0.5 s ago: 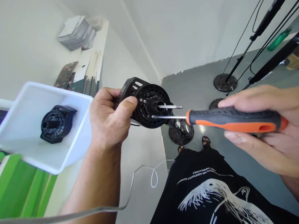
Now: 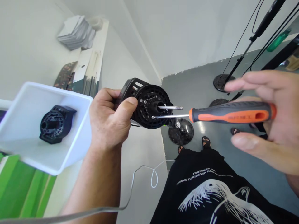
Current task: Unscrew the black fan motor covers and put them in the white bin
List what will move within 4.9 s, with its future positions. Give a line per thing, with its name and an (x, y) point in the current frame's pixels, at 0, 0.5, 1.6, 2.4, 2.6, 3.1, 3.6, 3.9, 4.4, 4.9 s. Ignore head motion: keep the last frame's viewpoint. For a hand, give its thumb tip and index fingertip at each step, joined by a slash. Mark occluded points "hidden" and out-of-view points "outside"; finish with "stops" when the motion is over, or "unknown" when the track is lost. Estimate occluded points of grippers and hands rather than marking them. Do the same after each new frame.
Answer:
small silver screw: (153, 117) (153, 116) (158, 112) (157, 113) (159, 112) (158, 112) (158, 111) (157, 113) (156, 112) (158, 110)
right hand: (223, 127)/(225, 97) (233, 116)/(231, 101) (220, 129)/(231, 95) (229, 120)/(233, 101) (226, 120)/(238, 85) (229, 116)/(243, 96) (229, 116)/(247, 73) (229, 114)/(228, 88) (225, 115)/(228, 102) (223, 117)/(239, 73)

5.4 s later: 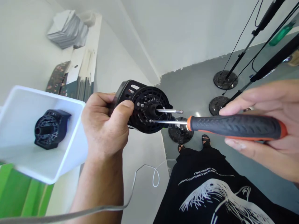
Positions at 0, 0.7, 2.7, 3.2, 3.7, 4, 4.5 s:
orange and black screwdriver: (216, 125) (217, 126) hidden (233, 125) (246, 125) (200, 153) (205, 140)
black fan motor head: (143, 108) (145, 108) (131, 111) stops
right hand: (224, 134)/(231, 109) (257, 124)/(281, 84) unknown

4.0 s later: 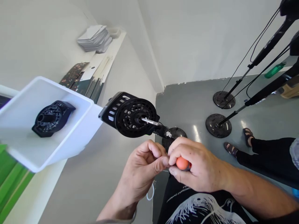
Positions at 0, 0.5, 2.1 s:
orange and black screwdriver: (182, 163) (190, 152) hidden
left hand: (173, 158)/(160, 162) (183, 145)/(174, 151) (194, 157)/(181, 163)
right hand: (172, 165)/(172, 167) (181, 150)/(182, 156) unknown

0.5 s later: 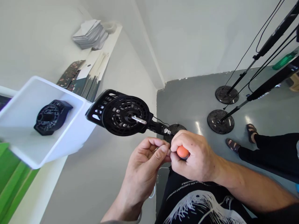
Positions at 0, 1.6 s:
left hand: (173, 145)/(166, 150) (180, 160)/(168, 165)

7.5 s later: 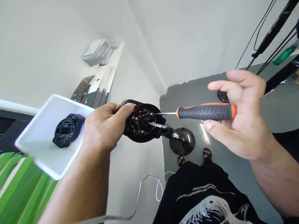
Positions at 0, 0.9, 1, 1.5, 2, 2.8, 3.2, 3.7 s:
right hand: (200, 117)/(218, 85) (202, 116)/(219, 84) (201, 117)/(216, 89) (201, 118)/(216, 85) (202, 111)/(215, 87) (199, 117)/(211, 84) (200, 117)/(215, 84) (201, 115)/(209, 85)

